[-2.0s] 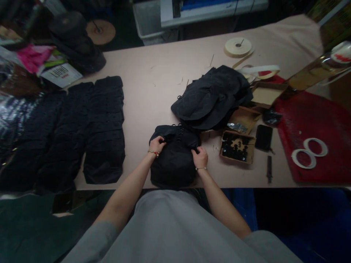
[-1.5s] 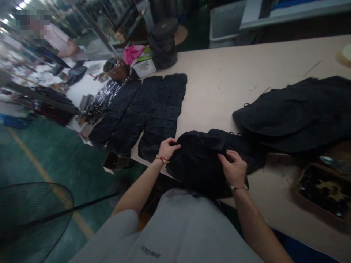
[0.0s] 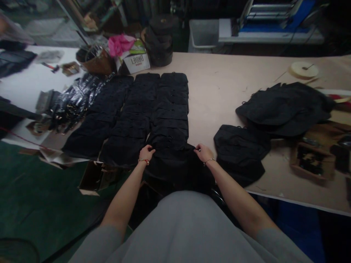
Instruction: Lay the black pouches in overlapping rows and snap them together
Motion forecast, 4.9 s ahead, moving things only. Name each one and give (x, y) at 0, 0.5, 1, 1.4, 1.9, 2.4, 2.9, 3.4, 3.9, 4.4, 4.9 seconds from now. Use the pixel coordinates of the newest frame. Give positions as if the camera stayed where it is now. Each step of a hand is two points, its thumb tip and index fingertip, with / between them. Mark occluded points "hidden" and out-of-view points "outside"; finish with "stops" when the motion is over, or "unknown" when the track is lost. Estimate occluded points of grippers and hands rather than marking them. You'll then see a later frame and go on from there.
stack of black fabric pouches: (172, 161) (166, 158) stops
black fabric pouch with loop: (239, 141) (239, 141) (239, 141) (239, 141) (239, 141) (239, 141) (239, 141) (239, 141) (239, 141) (239, 141) (222, 137)
small bunch of black fabric pouches: (241, 168) (247, 151) (245, 153) (245, 153) (245, 153) (245, 153) (237, 153) (229, 158) (242, 168) (232, 173) (228, 172)
left hand: (154, 150)/(152, 148) (154, 150)/(152, 148) (154, 150)/(151, 147) (153, 149)/(152, 147) (165, 159)/(163, 150) (164, 164)/(161, 154) (212, 149)/(209, 146) (243, 137)/(243, 124) (279, 153)/(270, 139) (277, 157)/(262, 150) (210, 142)/(204, 141)
right hand: (196, 150)/(197, 149) (244, 129)/(246, 126) (181, 154)/(182, 153) (179, 155)/(181, 154) (175, 160)/(176, 151) (175, 167)/(175, 155) (255, 141)/(261, 137) (260, 142)/(256, 141) (293, 129)/(292, 129) (288, 125)/(277, 127) (223, 127)/(222, 126)

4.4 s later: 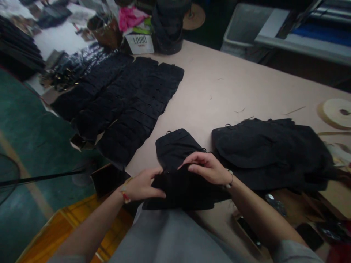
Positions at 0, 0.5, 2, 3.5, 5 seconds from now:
black fabric pouch with loop: (178, 148) (174, 149) (196, 86) (196, 90) (196, 90)
small bunch of black fabric pouches: (184, 188) (194, 186) (194, 186) (194, 186) (186, 179)
left hand: (166, 194)/(168, 179) (163, 149)/(159, 145) (193, 101)/(196, 91) (166, 162)/(164, 161) (180, 161)/(179, 158)
right hand: (188, 167)/(183, 163) (185, 140)/(186, 139) (204, 106)/(208, 103) (155, 205)/(157, 198) (206, 188)/(207, 186)

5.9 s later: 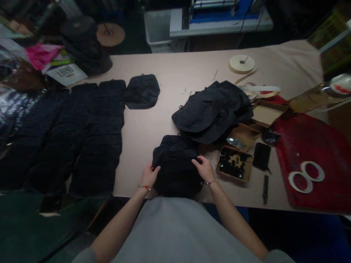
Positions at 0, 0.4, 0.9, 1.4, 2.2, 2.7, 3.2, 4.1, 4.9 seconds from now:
small bunch of black fabric pouches: (177, 167) (176, 167) (174, 168) (174, 169) (178, 169) (161, 159) (132, 94) (147, 111) (141, 113)
left hand: (160, 166)/(160, 162) (159, 167)/(155, 166) (156, 162)/(153, 162) (159, 161)/(157, 159) (165, 157)/(163, 154) (146, 144)/(145, 141) (113, 86)/(110, 81) (131, 102)/(130, 96) (143, 114)/(141, 106)
right hand: (192, 159)/(192, 159) (186, 156)/(186, 155) (184, 154)/(186, 153) (185, 159)/(188, 153) (194, 158)/(194, 158) (173, 142)/(173, 138) (139, 75)/(138, 67) (154, 98)/(156, 93) (165, 122)/(171, 109)

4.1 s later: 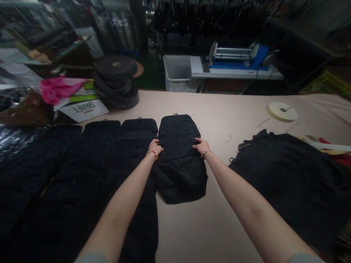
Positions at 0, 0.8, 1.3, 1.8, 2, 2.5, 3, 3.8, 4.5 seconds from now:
small bunch of black fabric pouches: (181, 162) (181, 171) (182, 174) stops
bunch of black fabric pouches: hidden (273, 189) (306, 232) outside outside outside outside outside outside
left hand: (163, 150)/(160, 142) (185, 173)/(180, 161) (248, 229)/(232, 211) outside outside outside outside outside outside
right hand: (192, 147)/(193, 139) (225, 194)/(234, 175) (320, 235)/(300, 222) outside outside outside outside outside unknown

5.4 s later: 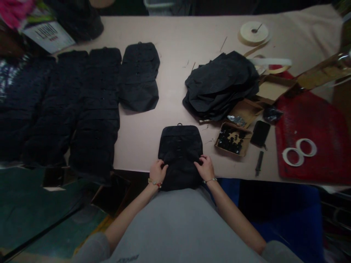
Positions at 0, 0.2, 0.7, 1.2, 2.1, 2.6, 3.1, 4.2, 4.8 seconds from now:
left hand: (167, 164)/(166, 164) (167, 162)/(167, 161) (167, 161)/(165, 160) (167, 161)/(164, 158) (169, 153)/(167, 150) (172, 150)/(170, 146) (170, 148)/(168, 146) (167, 149)/(165, 150) (170, 150)/(161, 146)
right hand: (196, 162)/(197, 161) (196, 159)/(197, 160) (196, 159)/(197, 158) (197, 158)/(199, 157) (198, 153)/(199, 147) (199, 154)/(200, 148) (201, 151)/(201, 142) (201, 150)/(201, 140) (200, 150)/(203, 138)

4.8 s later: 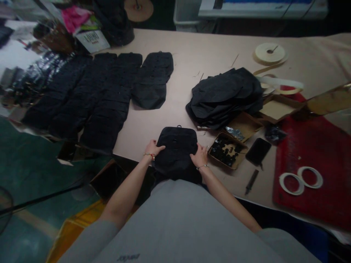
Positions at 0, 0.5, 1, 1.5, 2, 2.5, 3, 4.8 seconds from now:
bunch of black fabric pouches: (177, 153) (179, 153) (180, 152) (176, 146) (150, 126) (146, 105) (141, 102) (148, 113)
bunch of black fabric pouches: hidden hidden hidden (224, 93) (224, 93) (224, 93) (224, 93) (181, 151)
left hand: (165, 147)/(157, 142) (165, 140)/(159, 142) (166, 139)/(162, 138) (173, 129)/(171, 129) (159, 111)/(161, 113) (141, 89)/(141, 92) (137, 86)/(135, 85) (175, 133)/(173, 127)
right hand: (192, 154)/(197, 143) (191, 153)/(194, 146) (194, 154)/(196, 145) (191, 154)/(197, 150) (173, 130)/(177, 130) (163, 101)/(167, 96) (158, 96)/(162, 87) unknown

